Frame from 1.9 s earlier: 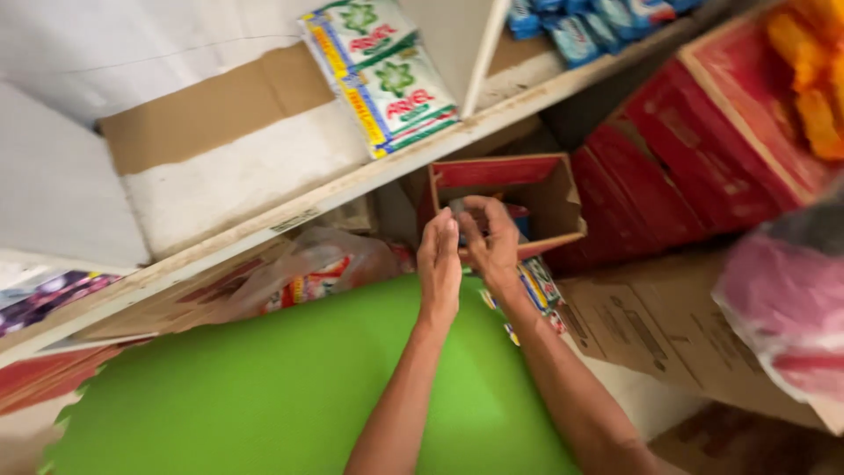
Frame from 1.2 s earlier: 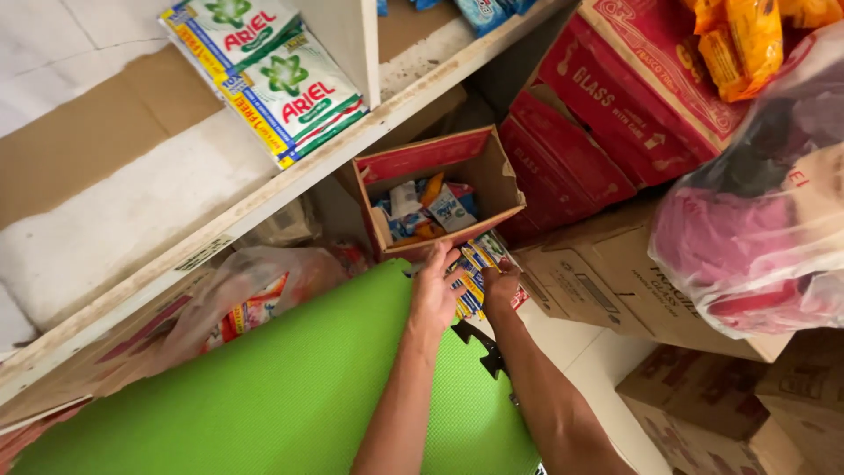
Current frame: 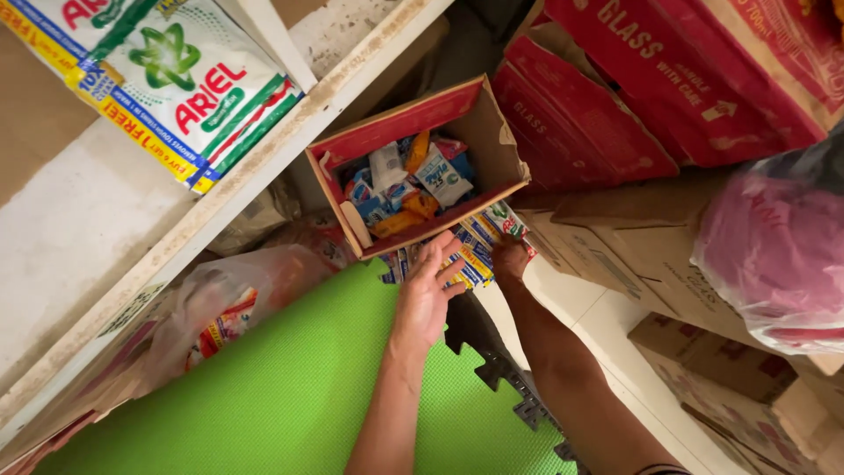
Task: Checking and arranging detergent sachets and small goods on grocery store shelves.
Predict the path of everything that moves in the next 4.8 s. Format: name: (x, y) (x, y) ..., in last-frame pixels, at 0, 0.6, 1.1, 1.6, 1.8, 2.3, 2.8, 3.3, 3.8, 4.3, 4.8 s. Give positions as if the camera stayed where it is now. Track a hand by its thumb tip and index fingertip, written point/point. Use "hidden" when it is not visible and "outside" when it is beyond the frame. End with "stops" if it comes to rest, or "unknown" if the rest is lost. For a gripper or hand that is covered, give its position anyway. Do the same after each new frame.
green-edged Ariel detergent sachet: (498, 223) (500, 224) (489, 275) (334, 350) (257, 387) (139, 436) (163, 445) (155, 430) (163, 435) (167, 428) (167, 427)
left hand: (432, 246)/(447, 232) (437, 254)/(449, 240) (453, 300)/(452, 257) (303, 374)/(313, 328) (174, 422)/(206, 365) outside/(51, 456) (106, 473)/(94, 461) (114, 453)/(104, 444) (124, 452)/(112, 439) (138, 441)/(121, 427) (132, 439)/(113, 430)
right hand: (498, 242)/(500, 234) (510, 250)/(511, 240) (517, 315)/(521, 310) (378, 346)/(416, 257) (289, 386)/(274, 324) (132, 442)/(114, 410) (161, 421)/(157, 408) (151, 417)/(150, 406) (167, 407)/(164, 397) (141, 405)/(142, 401) (153, 432)/(148, 412)

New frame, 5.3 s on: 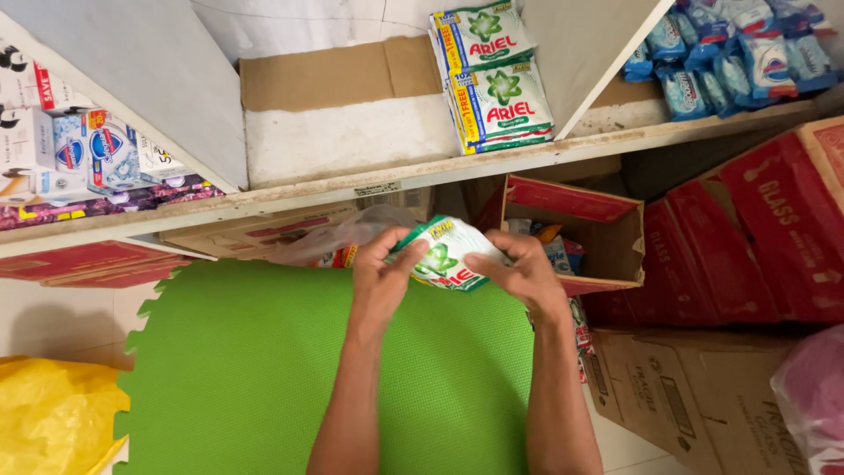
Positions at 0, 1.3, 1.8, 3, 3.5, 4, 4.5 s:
green-edged Ariel detergent sachet: (446, 255) (443, 261) (436, 253) (420, 251) (444, 245) (455, 224) (447, 255)
left hand: (427, 246)/(426, 239) (440, 248)/(437, 242) (434, 244)/(432, 239) (412, 243)/(402, 229) (421, 257)/(415, 232) stops
right hand: (467, 262)/(470, 261) (463, 251)/(463, 250) (447, 242)/(456, 240) (464, 255)/(462, 253) (470, 237)/(468, 222) (462, 246)/(475, 214) (471, 246)/(474, 236)

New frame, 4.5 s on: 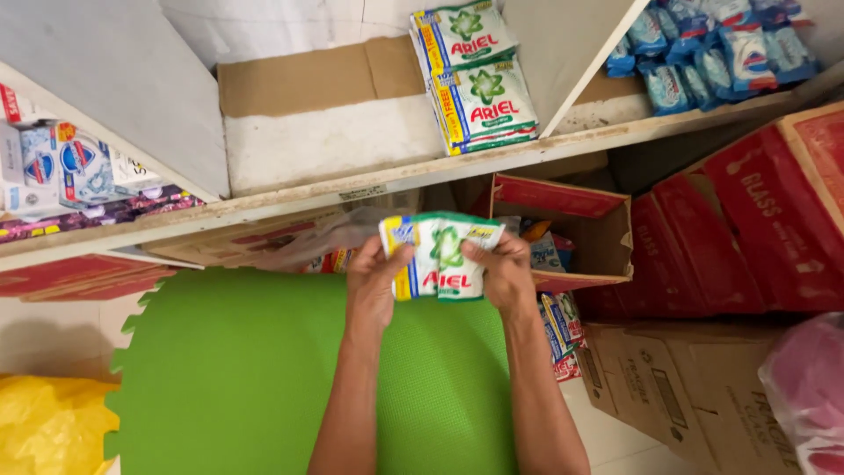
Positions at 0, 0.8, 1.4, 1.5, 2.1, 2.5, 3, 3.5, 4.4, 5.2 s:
green-edged Ariel detergent sachet: (440, 256) (436, 253) (439, 246) (444, 243) (476, 121) (480, 97) stops
left hand: (413, 252)/(404, 236) (411, 257)/(403, 247) (420, 263)/(414, 240) (417, 255)/(416, 237) (448, 161)/(449, 132) (457, 120)/(441, 73) (467, 136)/(461, 99) (480, 143)/(470, 115) (576, 280)/(571, 280) (596, 300)/(591, 313)
right hand: (465, 246)/(467, 236) (460, 251)/(476, 214) (463, 251)/(459, 235) (470, 251)/(468, 222) (522, 137)/(524, 103) (526, 95)/(519, 70) (523, 136)/(509, 96) (536, 158)/(539, 152) (659, 272)/(656, 268) (593, 314)/(597, 308)

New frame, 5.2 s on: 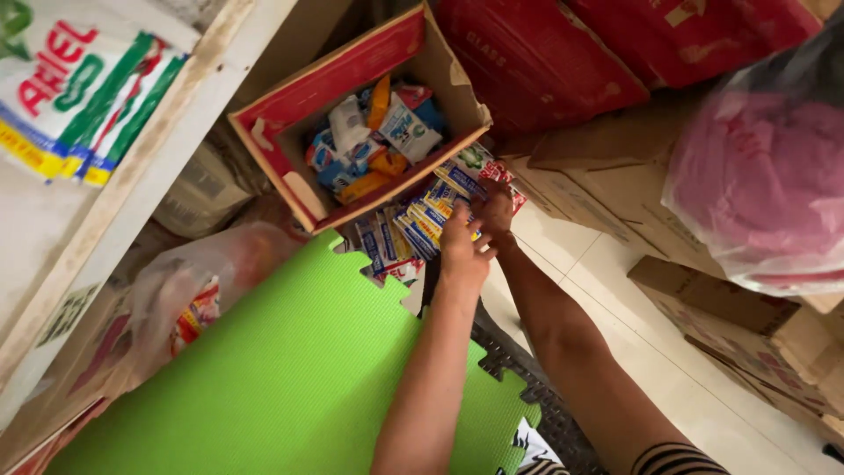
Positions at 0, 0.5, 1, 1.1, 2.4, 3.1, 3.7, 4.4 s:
red-edged Ariel detergent sachet: (491, 185) (504, 182) (492, 171) (494, 174) (313, 272) (196, 350) (217, 341) (201, 351)
left hand: (456, 203)/(466, 209) (449, 198)/(463, 204) (449, 200)/(457, 202) (448, 200)/(454, 203) (146, 397)/(162, 366) outside/(42, 468) (106, 455)/(87, 429) outside
right hand: (476, 196)/(478, 186) (485, 196)/(487, 191) (494, 188)/(493, 184) (504, 197)/(500, 192) (284, 365)/(279, 345) outside (137, 421)/(140, 418) (119, 427)/(126, 421)

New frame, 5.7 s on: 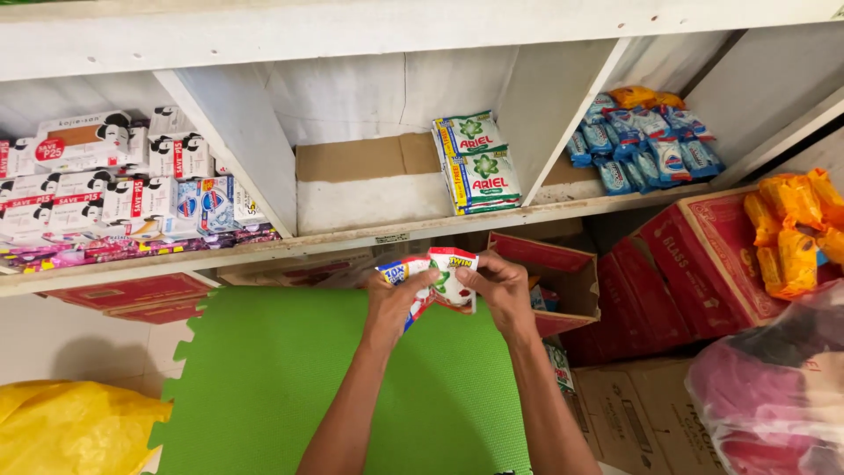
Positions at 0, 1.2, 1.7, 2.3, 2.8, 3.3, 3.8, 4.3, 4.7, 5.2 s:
left hand: (437, 275)/(433, 262) (421, 267)/(419, 260) (417, 260)/(417, 260) (410, 268)/(405, 267) (405, 268)/(406, 265) (401, 285)/(403, 273) (399, 283)/(396, 279) (414, 303)/(412, 288) (402, 285)/(409, 278) (399, 279)/(404, 275)
right hand: (459, 270)/(460, 265) (469, 256)/(470, 251) (455, 273)/(459, 263) (453, 278)/(455, 270) (458, 270)/(462, 264) (452, 280)/(454, 258) (457, 280)/(460, 269) (467, 275)/(471, 259) (471, 266)/(471, 265) (464, 276)/(462, 275)

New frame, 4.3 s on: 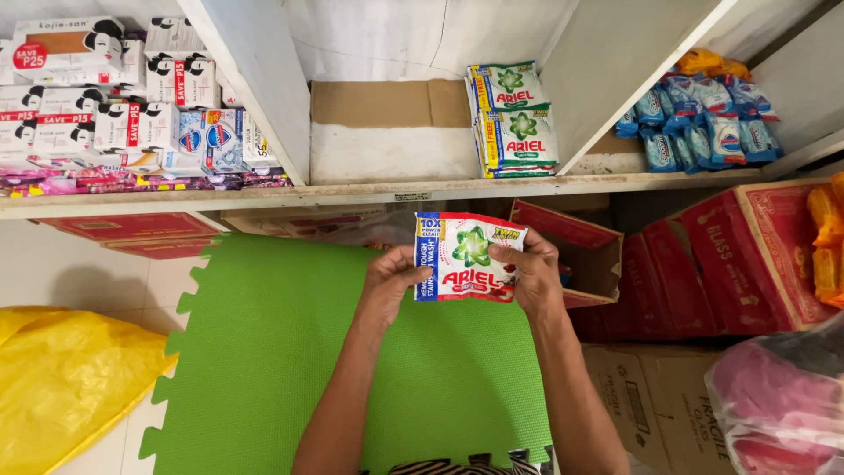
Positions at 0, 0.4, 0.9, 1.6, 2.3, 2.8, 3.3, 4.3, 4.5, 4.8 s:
red-edged Ariel detergent sachet: (468, 257) (456, 256) (446, 254) (434, 253) (433, 248) (448, 252) (457, 230) (493, 110) stops
left hand: (429, 272)/(428, 256) (419, 254)/(427, 246) (418, 247)/(423, 243) (406, 239)/(413, 232) (388, 230)/(395, 232) (403, 243)/(407, 237) (443, 250)/(433, 215) (471, 134)/(470, 115) (475, 133)/(473, 113) (475, 133)/(462, 107)
right hand: (491, 249)/(497, 231) (500, 241)/(499, 239) (492, 252)/(490, 250) (487, 258)/(489, 255) (478, 251)/(478, 229) (474, 255)/(471, 236) (488, 249)/(490, 222) (509, 137)/(510, 112) (498, 137)/(494, 114) (492, 127)/(499, 105)

